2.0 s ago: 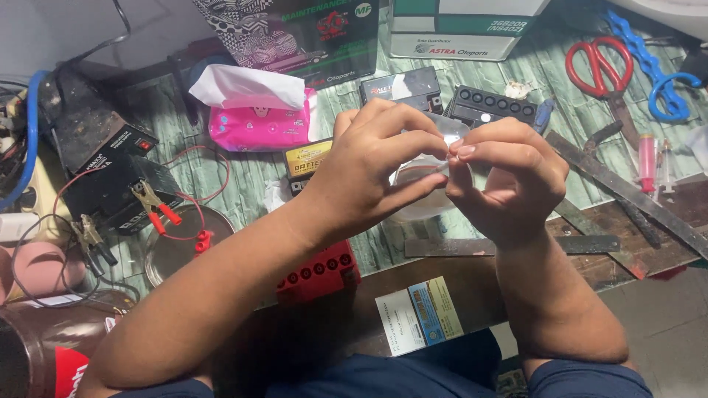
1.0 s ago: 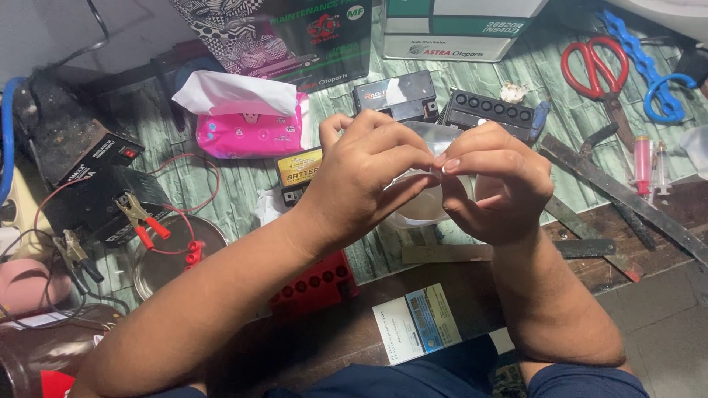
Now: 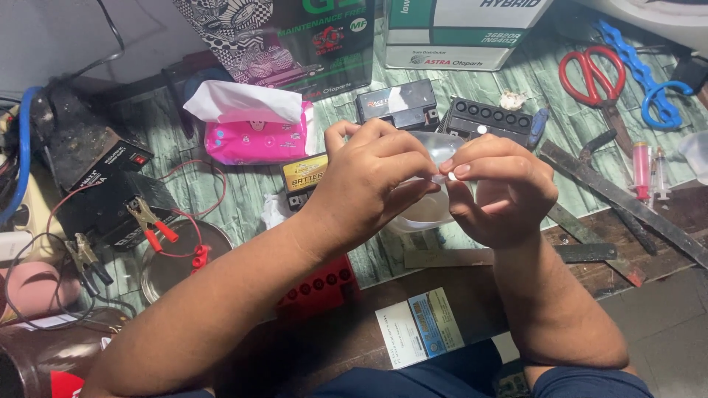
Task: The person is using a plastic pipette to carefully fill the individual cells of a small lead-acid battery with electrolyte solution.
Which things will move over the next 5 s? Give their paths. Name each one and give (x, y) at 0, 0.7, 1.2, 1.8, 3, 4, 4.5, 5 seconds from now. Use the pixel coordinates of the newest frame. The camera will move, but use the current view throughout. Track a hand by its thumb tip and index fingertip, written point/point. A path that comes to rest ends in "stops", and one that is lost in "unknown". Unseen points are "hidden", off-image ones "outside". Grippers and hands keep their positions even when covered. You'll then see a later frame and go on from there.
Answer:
right hand: (445, 182)/(460, 173) (454, 184)/(471, 175) (456, 188)/(475, 178) (462, 191)/(475, 182) (473, 194)/(486, 191) (487, 200)/(498, 192) (461, 177)/(486, 175) (463, 170)/(483, 173)

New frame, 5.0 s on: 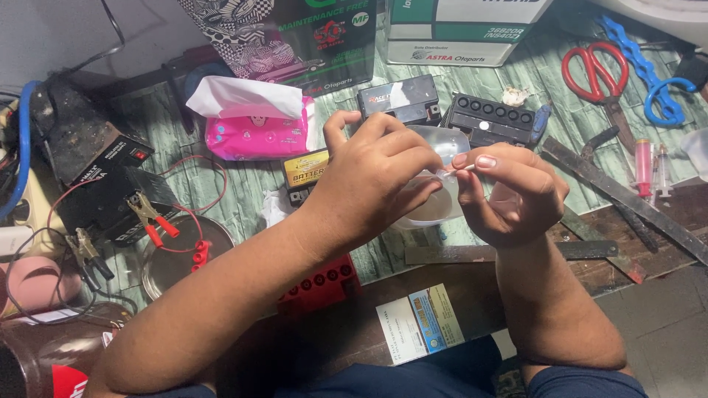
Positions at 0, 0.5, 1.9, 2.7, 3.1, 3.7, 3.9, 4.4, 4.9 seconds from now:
right hand: (464, 166)/(485, 168) (462, 167)/(479, 165) (466, 172)/(486, 171) (474, 173)/(493, 173) (476, 173)/(494, 174) (480, 186)/(486, 179) (475, 180)/(487, 181) (478, 178)/(492, 186) (480, 178)/(497, 189)

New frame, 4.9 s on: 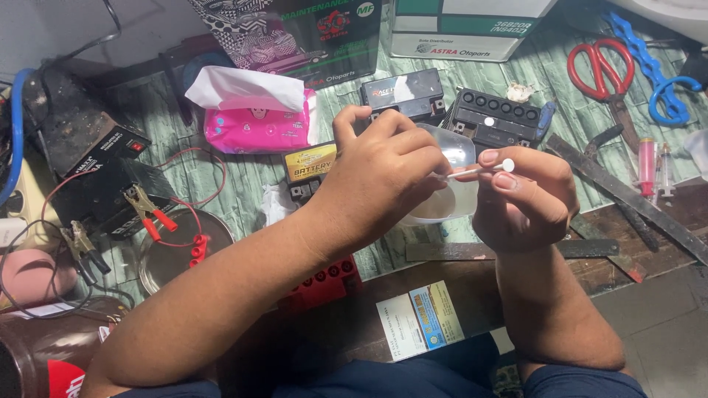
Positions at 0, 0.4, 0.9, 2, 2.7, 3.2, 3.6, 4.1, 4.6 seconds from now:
thin clear syringe with white plunger: (457, 175) (456, 175) (451, 170) (478, 188) (433, 241) (421, 239) (410, 241) (397, 253) (396, 249)
left hand: (443, 177)/(436, 177) (442, 179)/(437, 177) (447, 176)/(438, 172) (435, 214)/(423, 194) (334, 260)/(354, 237) (337, 252)/(351, 234) (346, 269)/(363, 249) (344, 273)/(364, 255) (340, 272)/(363, 253)
right hand: (487, 176)/(504, 187) (488, 175)/(511, 185) (447, 176)/(490, 137) (552, 196)/(564, 179) (457, 229)/(535, 264) (437, 226)/(510, 231) (422, 237)/(492, 226) (409, 245)/(465, 248) (408, 243)/(468, 245)

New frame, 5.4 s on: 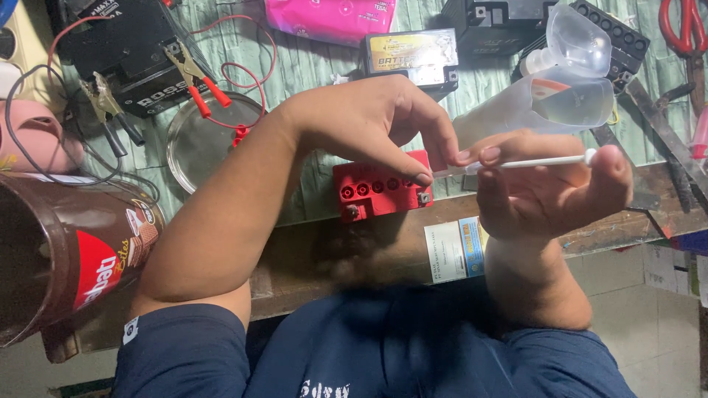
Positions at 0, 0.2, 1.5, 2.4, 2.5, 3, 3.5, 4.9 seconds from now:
thin clear syringe with white plunger: (492, 167) (474, 169) (465, 165) (463, 166) (462, 166) (460, 168) (459, 168) (454, 171)
left hand: (430, 183)/(455, 167) (428, 185)/(442, 175) (425, 177)/(436, 175) stops
right hand: (490, 167)/(603, 164) (473, 161)/(568, 168) (467, 164)/(548, 165) (466, 170)/(541, 165) (465, 170)/(540, 165) (466, 171)/(535, 167) (466, 172)/(531, 166) (465, 174)/(516, 168)

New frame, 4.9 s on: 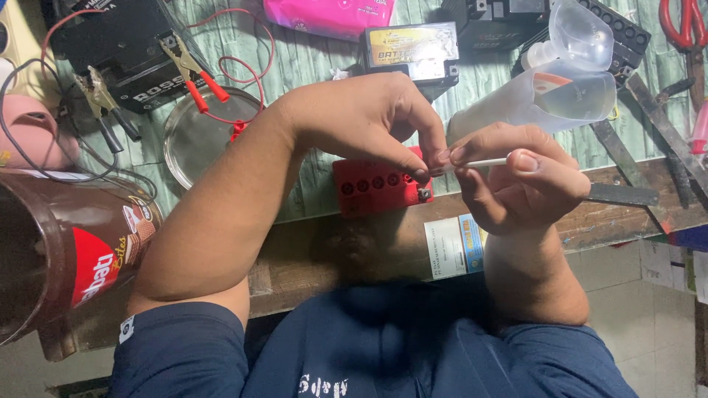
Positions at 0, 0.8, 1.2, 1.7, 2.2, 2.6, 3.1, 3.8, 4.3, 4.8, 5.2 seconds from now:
thin clear syringe with white plunger: (456, 167) (453, 167) (452, 168) (450, 168) (448, 169) (447, 170) (446, 170) (444, 170) stops
right hand: (468, 170)/(520, 163) (467, 169)/(509, 162) (467, 170)/(503, 164) (467, 171)/(498, 164) (467, 170)/(490, 163) (465, 170)/(486, 163) (465, 169)/(483, 164) (469, 173)/(474, 167) (477, 190)/(467, 167) (473, 194)/(459, 167) (472, 196)/(457, 167)

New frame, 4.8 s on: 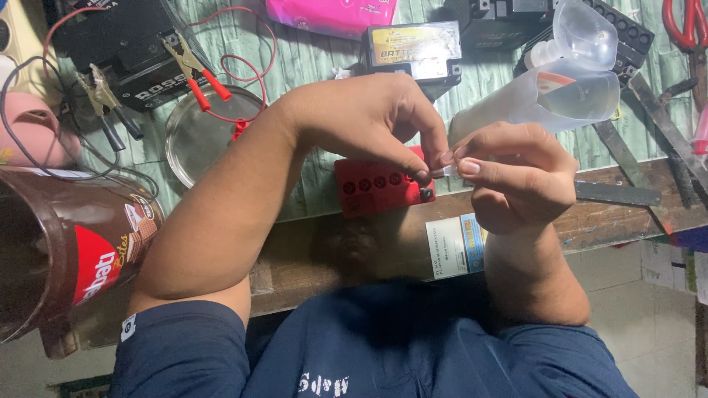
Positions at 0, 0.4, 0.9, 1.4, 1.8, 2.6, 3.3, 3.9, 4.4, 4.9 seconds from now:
thin clear syringe with white plunger: (445, 171) (443, 171) (460, 165) (635, 161) outside (611, 65) hidden hidden hidden hidden
left hand: (428, 178)/(440, 178) (427, 178)/(439, 177) (436, 182)/(448, 167) (467, 134)/(435, 131) (531, 186)/(481, 176) (606, 80)/(612, 54) (581, 65)/(588, 51) (573, 67)/(567, 62) (583, 67)/(553, 72) (564, 75)/(553, 73)
right hand: (477, 193)/(463, 165) (476, 195)/(460, 166) (471, 161)/(488, 161) (683, 160)/outside outside (643, 58)/(651, 41) (624, 56)/(638, 55) (606, 64)/(622, 69) (614, 54)/(627, 64) (607, 59)/(620, 64)

